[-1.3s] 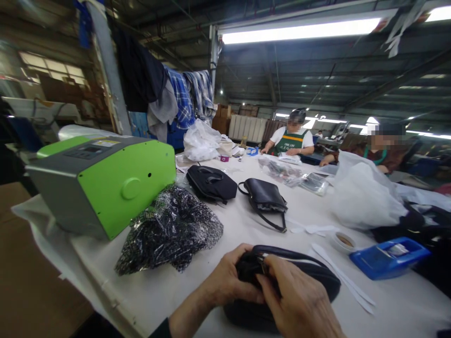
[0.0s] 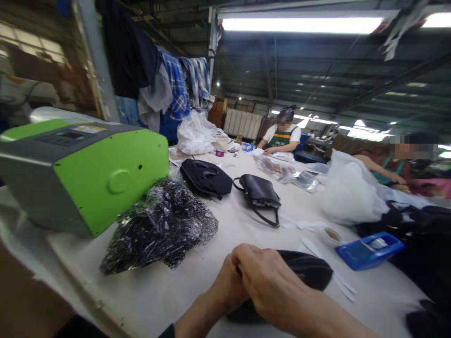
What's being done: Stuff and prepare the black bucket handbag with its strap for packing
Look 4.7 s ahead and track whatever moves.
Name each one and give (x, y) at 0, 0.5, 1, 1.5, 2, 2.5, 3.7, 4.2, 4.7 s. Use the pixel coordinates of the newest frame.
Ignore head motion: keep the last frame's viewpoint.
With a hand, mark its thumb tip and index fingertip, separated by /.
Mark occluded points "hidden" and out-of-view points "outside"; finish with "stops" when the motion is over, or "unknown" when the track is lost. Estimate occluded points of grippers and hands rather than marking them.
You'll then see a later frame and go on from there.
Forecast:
black bucket handbag with gold clasp and strap: (292, 277) (273, 299) (282, 293) (286, 292) (276, 286) (286, 286) (294, 286) (283, 284) (266, 289)
left hand: (265, 277)/(261, 267) (270, 287)/(263, 254) (261, 291)/(259, 252) (261, 284)/(259, 251) (260, 282)/(256, 249) (261, 281)/(258, 249) (249, 249)/(254, 255) (243, 246)/(251, 249) (240, 249)/(247, 249)
right hand: (251, 277)/(239, 276) (273, 262)/(265, 266) (333, 293)/(316, 279) (332, 286)/(332, 288) (358, 301)/(341, 281) (346, 309)/(328, 278) unknown

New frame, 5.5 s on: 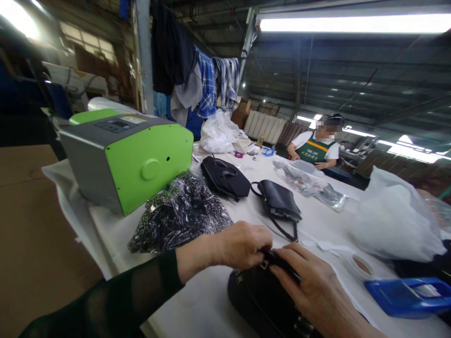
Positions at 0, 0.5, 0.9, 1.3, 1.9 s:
black bucket handbag with gold clasp and strap: (268, 302) (279, 311) (279, 316) (274, 309) (274, 301)

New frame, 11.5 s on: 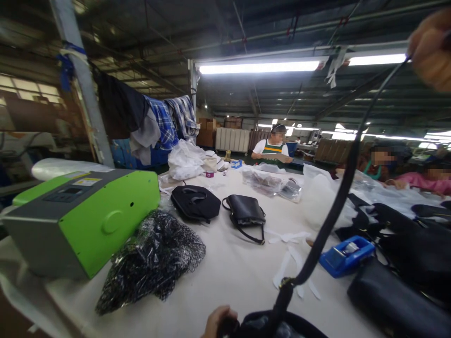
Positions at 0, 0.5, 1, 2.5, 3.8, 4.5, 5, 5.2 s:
black bucket handbag with gold clasp and strap: hidden outside (257, 335) (268, 331) (271, 297) (224, 225) (227, 256) (243, 268)

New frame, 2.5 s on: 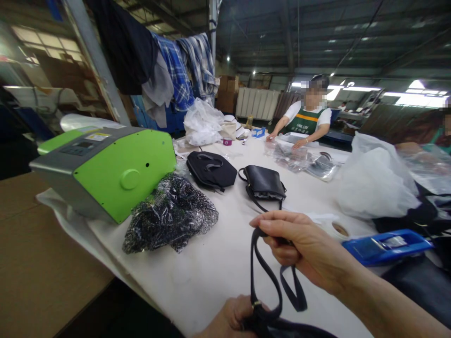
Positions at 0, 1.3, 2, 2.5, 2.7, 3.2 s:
black bucket handbag with gold clasp and strap: (285, 330) (292, 289) (240, 199) (240, 233) (258, 247) (253, 246)
left hand: outside/(282, 329) (260, 296)/(266, 242) (277, 223)/(274, 211) (225, 187)/(237, 200) (217, 187)/(229, 197) (226, 178)/(234, 189)
right hand: (258, 224)/(256, 226) (353, 309)/(332, 280) (243, 193)/(230, 183) unknown

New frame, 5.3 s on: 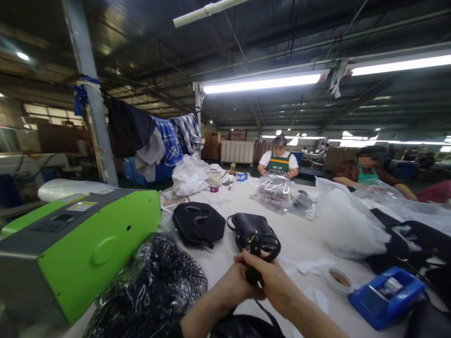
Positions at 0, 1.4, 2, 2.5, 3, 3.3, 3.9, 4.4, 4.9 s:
black bucket handbag with gold clasp and strap: (243, 329) outside outside outside outside outside outside outside outside
white paper strip: (321, 302) (314, 305) (305, 325) (241, 271) (237, 270) (235, 278) (251, 297) (242, 286) (243, 286)
left hand: (273, 297)/(272, 282) (252, 289)/(241, 306) (256, 295)/(248, 307) (257, 315)/(257, 295) (256, 313)/(256, 273) (258, 304)/(261, 282) (255, 282)/(248, 296) (259, 288)/(252, 309) (256, 290)/(255, 304)
right hand: (243, 249)/(240, 257) (320, 319)/(324, 322) (282, 291)/(285, 305) (254, 300)/(258, 310) (252, 289)/(254, 304) (250, 289)/(243, 294) (264, 305)/(266, 320) (249, 307)/(251, 297) (250, 282)/(247, 276)

